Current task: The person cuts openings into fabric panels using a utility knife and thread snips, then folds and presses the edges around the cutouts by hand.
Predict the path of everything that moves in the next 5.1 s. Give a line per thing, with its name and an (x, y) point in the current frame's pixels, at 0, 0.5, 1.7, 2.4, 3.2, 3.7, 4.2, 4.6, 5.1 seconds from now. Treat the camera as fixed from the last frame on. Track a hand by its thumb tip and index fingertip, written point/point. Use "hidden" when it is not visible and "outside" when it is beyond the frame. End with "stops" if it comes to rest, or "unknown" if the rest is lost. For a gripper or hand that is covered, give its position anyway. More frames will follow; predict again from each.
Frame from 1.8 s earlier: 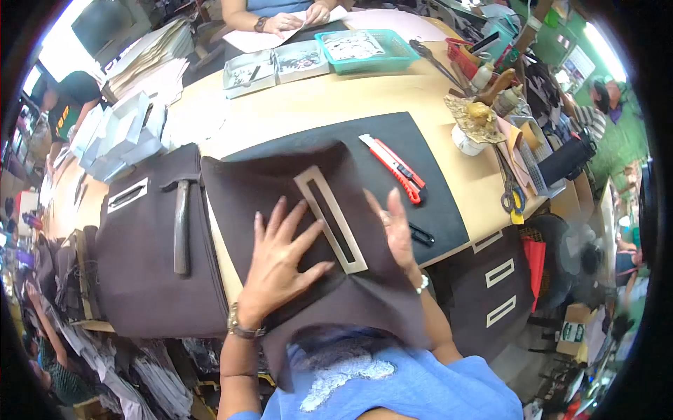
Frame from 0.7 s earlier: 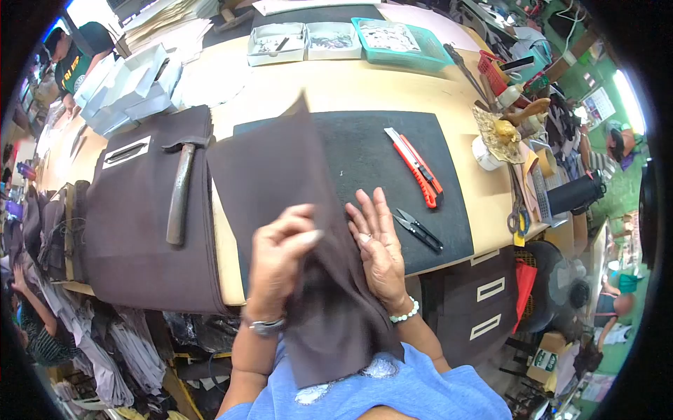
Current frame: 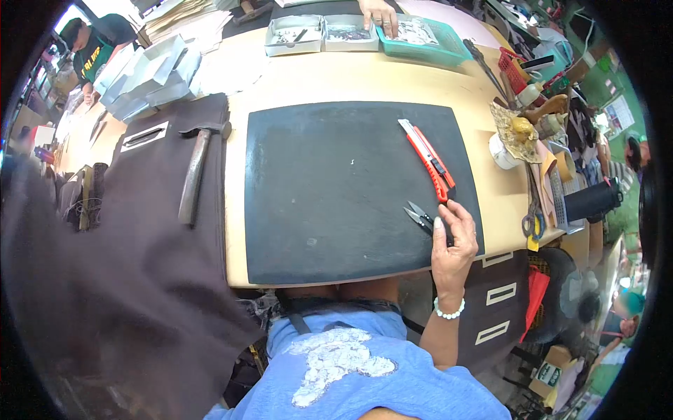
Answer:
dark brown fabric panel with cream rectangular frame: (110, 315) (274, 209) (251, 222) (251, 222) (251, 222) (251, 222) (251, 222) (251, 222) (297, 196)
red utility knife: (429, 160) (429, 160) (421, 158) (326, 182) (310, 159) (331, 176) (369, 211) (405, 209) (446, 175)
black thread snips: (424, 219) (433, 223) (419, 236) stops
left hand: (135, 161)/(143, 158) (353, 164)/(347, 144) (330, 194)/(286, 144) (324, 196)/(284, 146) (324, 196)/(283, 151) (326, 195)/(281, 148) (325, 195)/(283, 149) (257, 173)/(208, 146) (208, 166)/(212, 166)
right hand: (439, 222)/(442, 207) (434, 228)/(442, 224) (425, 168)/(436, 158) (348, 200)/(329, 166) (318, 157)/(320, 148) (343, 182)/(327, 165) (391, 228)/(367, 199) (411, 223)/(406, 194) (432, 218)/(442, 193)

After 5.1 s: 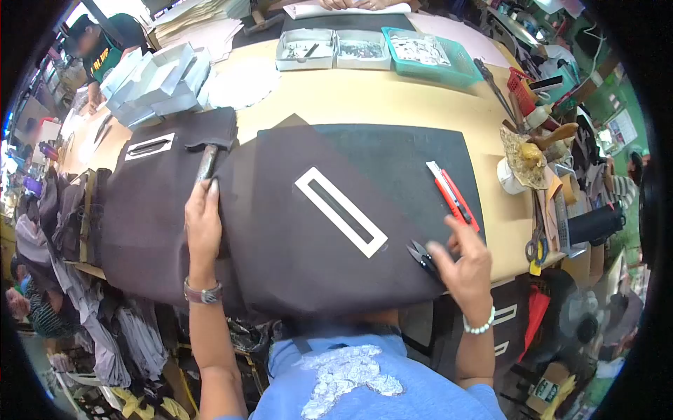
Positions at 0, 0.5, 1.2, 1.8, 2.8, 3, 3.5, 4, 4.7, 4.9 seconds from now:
dark brown fabric panel with cream rectangular frame: (305, 220) (307, 247) (299, 239) (307, 246) (315, 248) (310, 249) (315, 251) (319, 258) (320, 248) (315, 243)
black thread snips: (425, 259) (393, 261) (363, 244) (368, 246) (366, 248) (365, 250) (361, 250) (355, 244) (359, 273) (358, 270)
left hand: (215, 186)/(218, 185) (273, 187)/(287, 187) (309, 215)/(313, 205) (312, 222)/(319, 210) (320, 230)/(326, 220) (310, 231)/(315, 214) (319, 235)/(324, 221) (323, 235)/(330, 227) (331, 250)/(335, 242) (326, 252)/(326, 244)
right hand: (440, 248)/(450, 224) (399, 233)/(392, 212) (364, 230)/(352, 217) (365, 232)/(375, 227) (363, 231)/(377, 229) (363, 235)/(376, 232) (356, 232)/(371, 229) (352, 238)/(368, 235) (368, 266)/(370, 263) (365, 263)/(369, 259)

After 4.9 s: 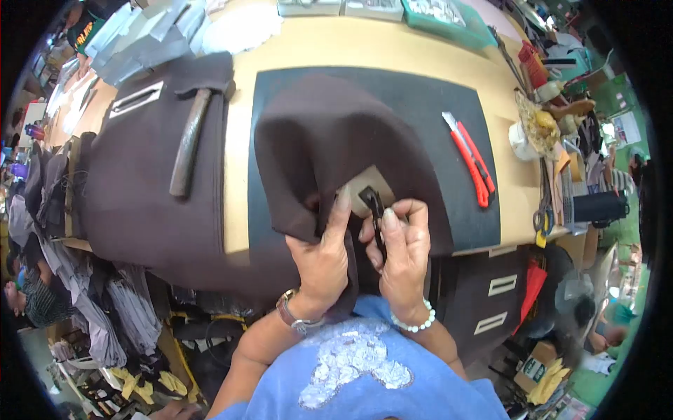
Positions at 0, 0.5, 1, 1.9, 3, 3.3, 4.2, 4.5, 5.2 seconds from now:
dark brown fabric panel with cream rectangular frame: (326, 189) (326, 175) (328, 184) (304, 210) (89, 241) (276, 204) (271, 189) (266, 194) (267, 195)
black thread snips: (377, 220) (380, 209) (384, 216) (390, 184) (423, 183) (449, 242) (392, 216) (389, 209) (396, 221)
left hand: (343, 196)/(342, 188) (348, 187)/(348, 177) (346, 187)/(353, 178) (309, 205)/(313, 179) (71, 209)/(67, 202) (379, 178)/(380, 159) (355, 167)/(359, 160) (353, 175)/(359, 167) (356, 177)/(361, 171)
right hand: (386, 212)/(389, 208) (388, 201)/(396, 200) (391, 214)/(398, 205) (356, 198)/(365, 171) (427, 185)/(421, 163) (454, 231)/(438, 199) (398, 203)/(400, 199) (396, 198)/(402, 193) (401, 208)/(407, 200)

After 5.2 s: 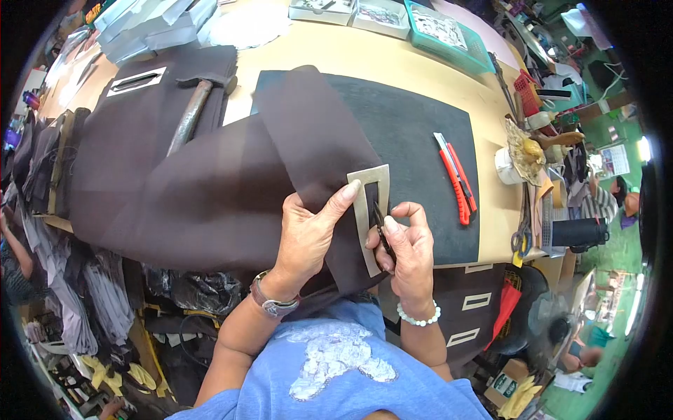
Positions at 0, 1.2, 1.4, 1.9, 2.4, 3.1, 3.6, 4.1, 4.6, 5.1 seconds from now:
dark brown fabric panel with cream rectangular frame: (263, 194) (268, 196) (266, 202) (277, 194) (253, 193) (255, 197) (276, 195) (263, 219) (277, 221) (273, 224)
black thread snips: (383, 231) (374, 239) (377, 237) (376, 221) (391, 137) (403, 145) stops
left hand: (351, 186)/(355, 180) (356, 201)/(361, 203) (360, 208)/(366, 210) (357, 192)/(358, 184) (329, 175)/(329, 160) (332, 181)/(332, 165) (329, 174)/(330, 161) (339, 213)/(359, 191) (342, 216)/(342, 210) (330, 215)/(334, 211)
right hand: (389, 218)/(395, 212) (389, 233)/(388, 226) (393, 226)/(394, 219) (387, 211)/(393, 206) (396, 139)/(400, 124) (337, 164)/(344, 161) (363, 220)/(372, 190) (373, 238)/(378, 217) (378, 237)/(385, 219) (388, 256)/(388, 245)

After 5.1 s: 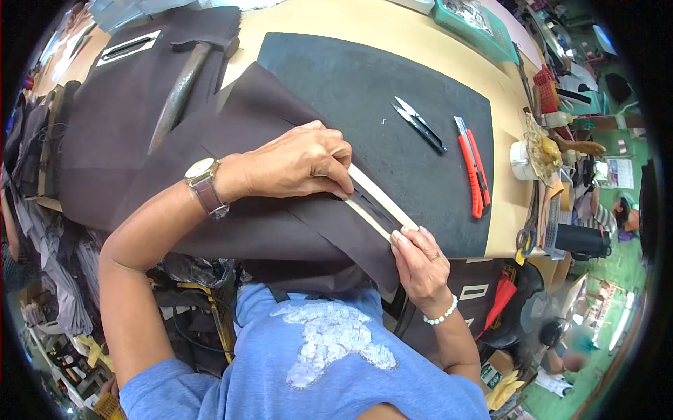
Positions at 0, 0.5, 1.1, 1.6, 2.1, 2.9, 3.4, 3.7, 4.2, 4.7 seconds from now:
dark brown fabric panel with cream rectangular frame: (273, 205) (273, 205) (263, 198) (258, 201) (241, 196) outside (406, 150) (406, 161) (406, 150) (408, 151)
left hand: (339, 198)/(343, 194) (339, 198)/(345, 194) (316, 181)/(320, 153) (306, 177)/(315, 141) (380, 272)/(383, 255) (299, 53)/(321, 27) (332, 224)/(347, 198) (366, 216)/(380, 195) (367, 217)/(370, 201) (374, 205)/(370, 202)
right hand: (397, 246)/(399, 235) (389, 220)/(411, 183) (354, 189)/(374, 139) (335, 203)/(361, 142) (257, 131)/(277, 112) (536, 111)/(539, 98) (469, 219)/(476, 210) (411, 214)/(418, 190) (404, 218)/(407, 195) (401, 223)/(408, 202)

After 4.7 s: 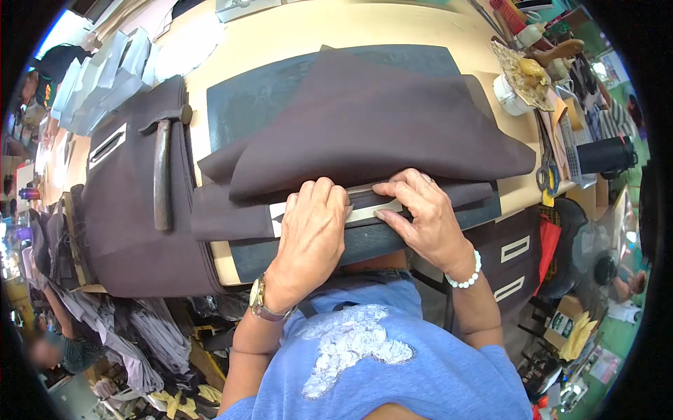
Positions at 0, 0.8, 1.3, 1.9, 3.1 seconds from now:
dark brown fabric panel with cream rectangular frame: (363, 142) (369, 142) (374, 140) (360, 142) (324, 152)
left hand: (348, 208)/(341, 207) (337, 210)/(329, 210) (347, 220)/(333, 211) (336, 225)/(341, 215) (282, 245)/(267, 234)
right hand: (384, 214)/(383, 192) (384, 214)/(385, 192) (387, 217)/(384, 192) (390, 202)/(397, 185) (290, 229)/(283, 189)

